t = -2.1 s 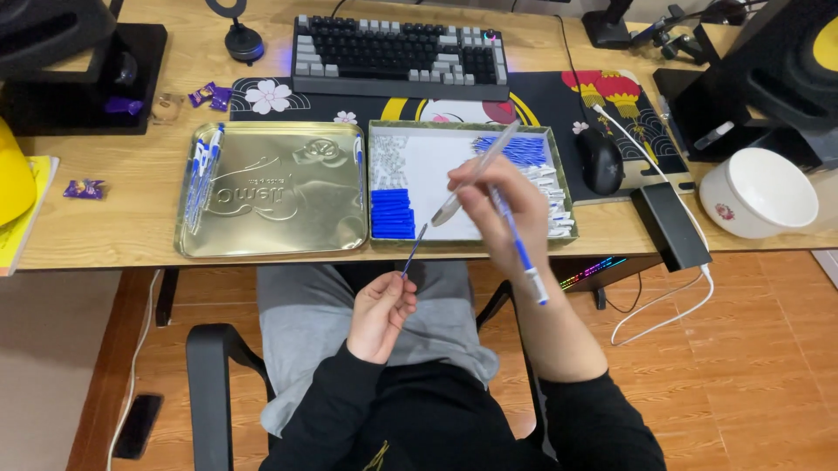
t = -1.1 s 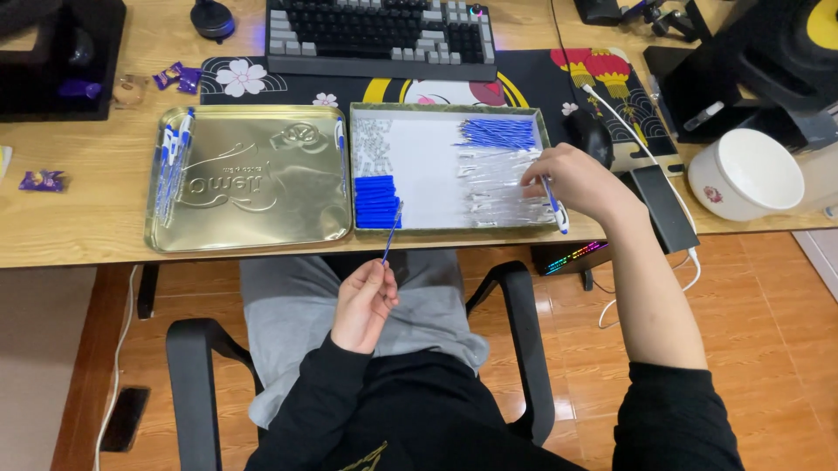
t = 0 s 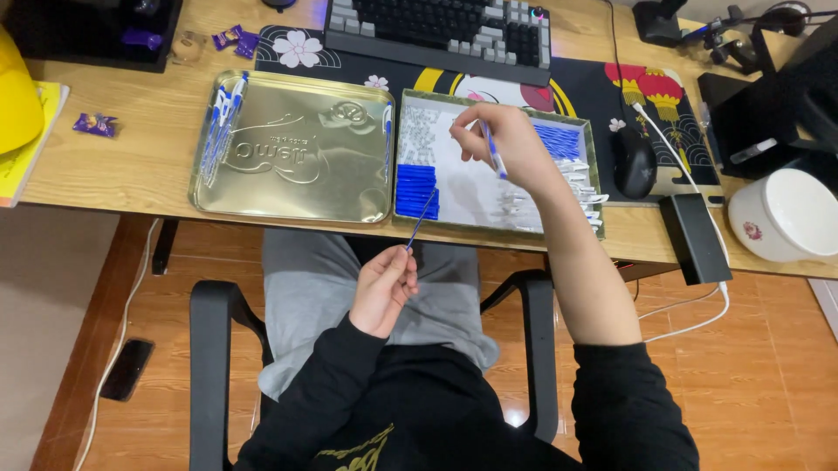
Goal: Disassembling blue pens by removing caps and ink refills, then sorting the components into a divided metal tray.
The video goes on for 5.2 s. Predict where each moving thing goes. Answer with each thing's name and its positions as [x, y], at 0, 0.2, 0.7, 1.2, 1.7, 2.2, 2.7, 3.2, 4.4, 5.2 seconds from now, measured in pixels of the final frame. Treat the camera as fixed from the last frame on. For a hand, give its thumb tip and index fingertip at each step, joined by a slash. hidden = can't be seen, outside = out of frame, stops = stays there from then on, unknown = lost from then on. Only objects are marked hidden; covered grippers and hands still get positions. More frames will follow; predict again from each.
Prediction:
blue and white pen: [494, 149] [458, 141] [445, 130] [435, 258] [468, 252] [566, 164] [573, 139] [644, 168] [542, 256] [516, 295]
blue ink refill: [422, 220] [419, 217] [409, 216] [370, 225] [473, 174] [547, 138] hidden hidden hidden hidden
pen with clear barrel: hidden hidden hidden hidden hidden hidden hidden [235, 119] [436, 222] [428, 227]
left hand: [405, 250]/[412, 252] [402, 249]/[410, 252] [394, 246]/[404, 249] [377, 245]/[388, 253] [393, 247]/[407, 241] [253, 148]/[251, 142] [250, 144]/[247, 135] [248, 142]/[234, 133] [414, 234]/[431, 207] [418, 233]/[414, 215]
right hand: [454, 142]/[451, 139] [449, 141]/[447, 140] [438, 124]/[440, 123] [382, 236]/[373, 230] [414, 225]/[407, 218] [582, 138]/[568, 140] [574, 121]/[589, 121] [636, 148]/[644, 132] [506, 198]/[481, 191] [479, 245]/[482, 217]

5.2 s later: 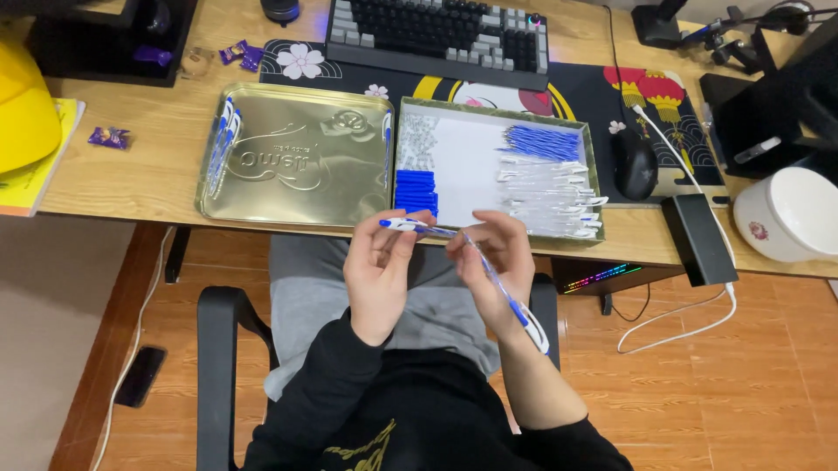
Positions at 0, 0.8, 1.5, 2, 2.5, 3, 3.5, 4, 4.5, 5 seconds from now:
blue and white pen: [505, 293] [485, 287] [502, 314] [493, 239] [441, 243] [462, 252] [507, 216] [552, 164] [460, 138] [501, 190]
pen with clear barrel: [419, 228] [417, 232] [453, 250] [377, 220] [362, 215] [386, 200] [469, 154] [500, 110] [438, 132] [434, 149]
blue ink refill: hidden hidden hidden hidden hidden hidden [452, 179] [449, 165] [381, 173] hidden
left hand: [409, 234]/[405, 216] [416, 235]/[412, 225] [444, 245]/[444, 233] [380, 223]/[382, 210] [363, 221]/[360, 202] [356, 196]/[338, 170] [434, 207]/[438, 190] [429, 208]/[433, 195] [369, 216]/[374, 206] [419, 199]/[423, 185]
right hand: [468, 245]/[471, 217] [431, 243]/[431, 234] [458, 254]/[447, 243] [446, 199]/[447, 189] [399, 216]/[400, 209] [410, 206]/[401, 191] [462, 153]/[460, 147] [483, 124]/[475, 123] [426, 147]/[429, 143] [429, 159]/[424, 152]

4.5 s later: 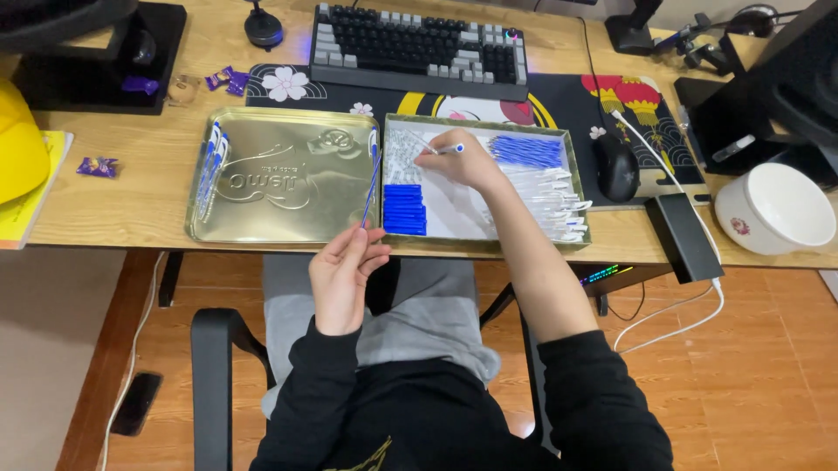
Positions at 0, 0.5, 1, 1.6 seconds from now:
blue and white pen: [448, 150] [490, 200] [543, 204] [607, 180]
pen with clear barrel: [426, 145] [422, 163] [518, 174] hidden
left hand: [362, 232]/[366, 221] [410, 213]/[413, 198] [373, 232]/[389, 221] [326, 236]/[344, 235]
right hand: [415, 160]/[418, 156] [417, 174]/[412, 167] [528, 176]/[521, 169] [603, 151]/[604, 134]

